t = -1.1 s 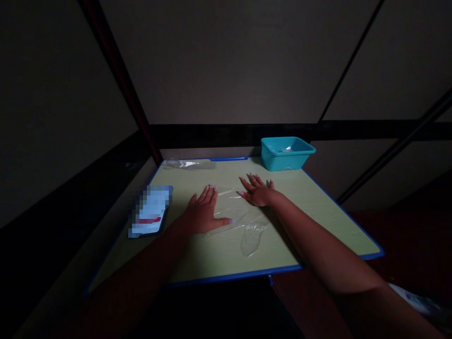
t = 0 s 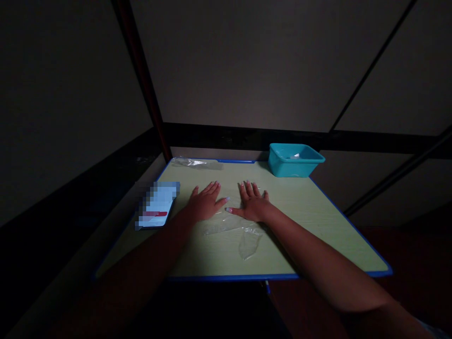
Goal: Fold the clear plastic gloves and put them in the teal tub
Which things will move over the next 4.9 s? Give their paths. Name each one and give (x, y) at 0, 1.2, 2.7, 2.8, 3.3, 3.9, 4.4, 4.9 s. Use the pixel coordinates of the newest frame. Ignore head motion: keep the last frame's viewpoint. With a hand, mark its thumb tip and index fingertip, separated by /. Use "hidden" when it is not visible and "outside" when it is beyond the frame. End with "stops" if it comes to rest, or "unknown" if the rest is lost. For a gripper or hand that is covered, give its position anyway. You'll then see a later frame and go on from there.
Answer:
clear plastic glove: (232, 218) (233, 216) (228, 215) (228, 215) (229, 214) (230, 211) stops
right hand: (229, 208)/(241, 184) (235, 207)/(237, 188) (229, 214)/(232, 187) (230, 213)/(233, 187) (229, 210)/(229, 188) (230, 206)/(233, 186) (229, 202)/(235, 184) (230, 205)/(227, 189)

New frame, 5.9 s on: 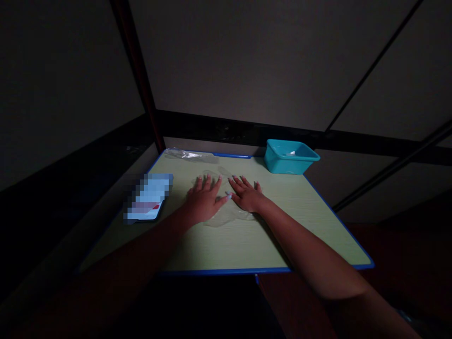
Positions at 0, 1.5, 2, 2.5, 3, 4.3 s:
left hand: (225, 196)/(218, 178) (203, 188)/(201, 186) (207, 194)/(204, 195) (210, 187)/(204, 186) (212, 188)/(209, 183) (211, 197)/(211, 182)

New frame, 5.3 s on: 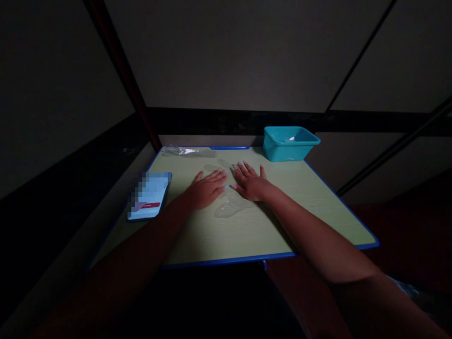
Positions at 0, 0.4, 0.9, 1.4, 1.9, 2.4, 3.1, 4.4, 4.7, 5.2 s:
left hand: (223, 188)/(229, 178) (222, 189)/(229, 183) (215, 178)/(219, 168) (217, 184)/(224, 176) (219, 185)/(225, 179) (220, 182)/(225, 179) (221, 190)/(227, 188) (213, 169)/(216, 176) (227, 198)/(226, 178) (226, 219)/(228, 182)
right hand: (233, 186)/(233, 168) (225, 208)/(225, 174) (223, 206)/(221, 198) (218, 219)/(209, 199) (227, 222)/(217, 212) (224, 214)/(221, 216) (232, 191)/(231, 191) (229, 179)/(229, 182) (234, 190)/(234, 174) (232, 189)/(234, 172)

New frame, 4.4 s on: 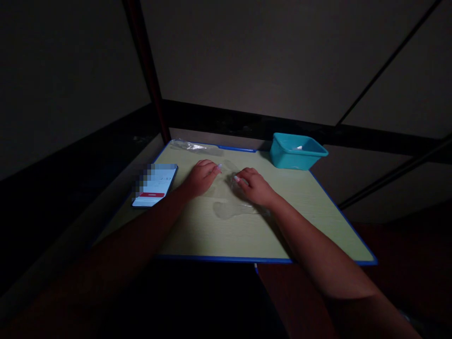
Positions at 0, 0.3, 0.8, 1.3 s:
left hand: (220, 167)/(221, 174) (229, 198)/(231, 178) (226, 218)/(231, 182) (223, 220)/(229, 181)
right hand: (235, 179)/(233, 182) (237, 190)/(238, 175) (235, 189)/(238, 173) (233, 219)/(232, 177)

